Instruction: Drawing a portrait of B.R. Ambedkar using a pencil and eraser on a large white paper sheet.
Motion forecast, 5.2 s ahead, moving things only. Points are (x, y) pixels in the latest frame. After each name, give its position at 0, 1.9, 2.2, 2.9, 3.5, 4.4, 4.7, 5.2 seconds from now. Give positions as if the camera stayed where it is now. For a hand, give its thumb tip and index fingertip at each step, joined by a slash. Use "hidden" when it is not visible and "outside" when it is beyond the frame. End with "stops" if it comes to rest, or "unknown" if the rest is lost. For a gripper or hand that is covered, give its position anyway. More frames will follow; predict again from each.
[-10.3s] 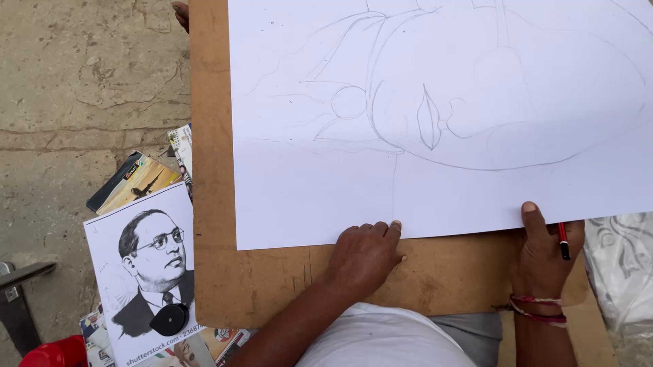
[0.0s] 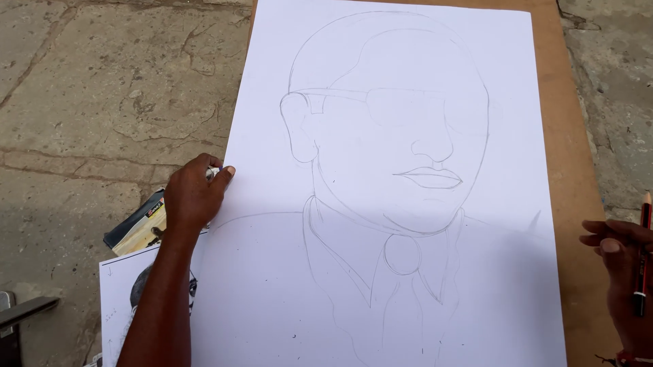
large white paper sheet with portrait sketch: (375, 199) (392, 205) (379, 209) (371, 206) (373, 190) stops
red pencil with black end: (644, 255) hidden (552, 206) (527, 239) (530, 235) (538, 126) (532, 129) (534, 122)
small smudged white eraser: (212, 174) hidden hidden (200, 187) (280, 225) (269, 220) (268, 217) (282, 222)
left hand: (232, 171)/(218, 168) (264, 155)/(254, 154) (213, 159)/(203, 159) (220, 179)/(210, 186) (289, 219)/(282, 211) (279, 219)/(276, 202) (279, 215)/(272, 197) (291, 212)/(293, 205)

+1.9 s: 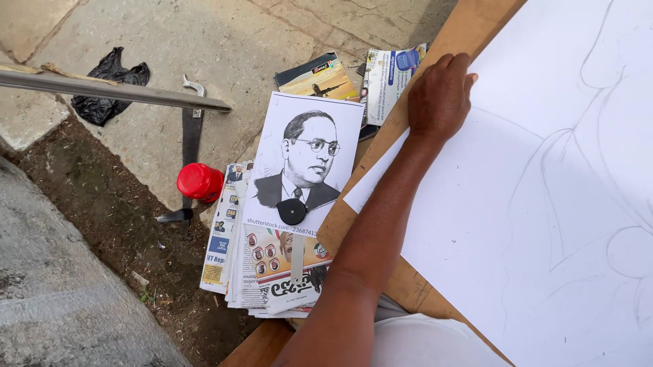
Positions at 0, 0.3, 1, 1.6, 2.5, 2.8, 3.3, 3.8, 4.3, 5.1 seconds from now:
large white paper sheet with portrait sketch: (597, 194) (582, 191) (566, 185) (614, 167) stops
small smudged white eraser: hidden hidden (389, 85) (463, 156) (454, 146) (455, 143) (465, 154) (464, 149) (463, 147) (468, 152)
left hand: (474, 77)/(465, 72) (420, 60)/(410, 56) (411, 85)/(395, 88) (477, 154)/(470, 143) (464, 149)/(470, 131) (466, 145)/(467, 124) (481, 148)/(483, 142) (480, 147)/(477, 143) (478, 146)/(469, 141) (483, 151)/(476, 145)

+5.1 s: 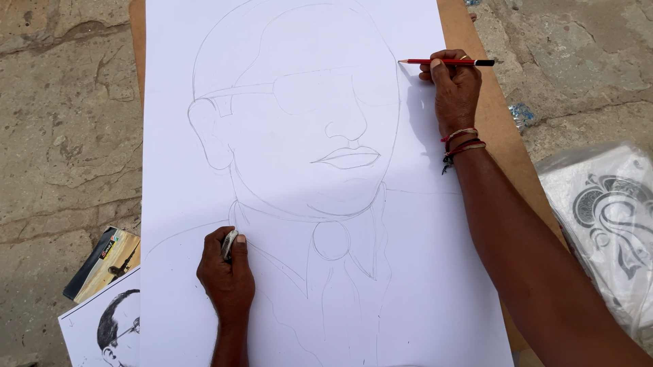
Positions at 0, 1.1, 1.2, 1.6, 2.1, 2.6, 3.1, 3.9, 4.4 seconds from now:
red pencil with black end: (447, 62) (442, 59) (443, 59) (443, 64) (444, 69) (445, 75) (448, 87) (451, 98) (454, 108)
right hand: (435, 59)/(431, 59) (430, 56)/(426, 55) (431, 57)/(426, 57) (432, 62)/(427, 61) (431, 66)/(427, 65) (433, 73)/(429, 73) (436, 85)/(432, 85) (438, 96)/(434, 95) (441, 105)/(437, 103)

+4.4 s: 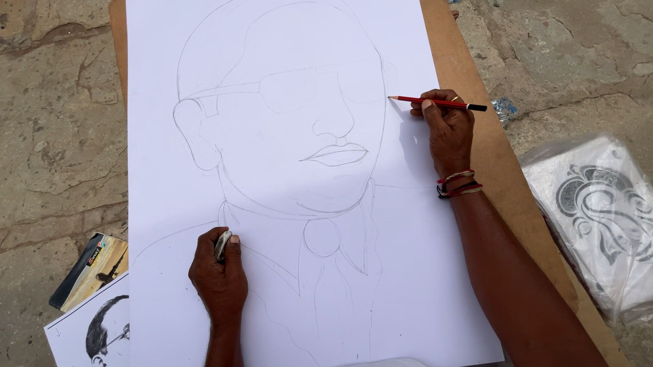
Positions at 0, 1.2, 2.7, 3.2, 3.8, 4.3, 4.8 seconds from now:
red pencil with black end: (438, 103) (439, 125) (437, 158) (434, 171) (430, 183) (427, 191) (420, 200)
right hand: (426, 100)/(421, 99) (427, 123)/(422, 120) (423, 155)/(418, 152) (421, 169)/(416, 166) (417, 180)/(412, 177) (413, 189)/(408, 184) (406, 199)/(401, 193)

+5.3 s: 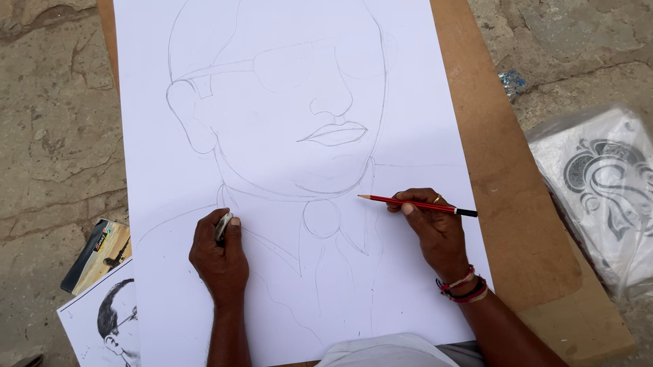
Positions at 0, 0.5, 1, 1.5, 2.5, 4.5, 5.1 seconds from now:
large white paper sheet with portrait sketch: (296, 163) (296, 163) (296, 163) (296, 163) (296, 163) (258, 214) (260, 214)
red pencil with black end: (418, 205) (438, 179) (432, 171) (429, 176) (424, 170) hidden hidden
small smudged white eraser: (222, 226) (293, 197) (327, 208) (326, 219) (324, 236) (164, 252) (184, 233)
left hand: (232, 217)/(229, 213) (297, 197)/(287, 188) (328, 213)/(323, 198) (327, 221)/(324, 208) (326, 239)/(324, 230) (164, 251)/(160, 246) (188, 234)/(177, 228)
right hand: (406, 206)/(398, 198) (419, 188)/(421, 164) (415, 186)/(418, 161) (410, 190)/(414, 165) (408, 184)/(410, 160) unknown

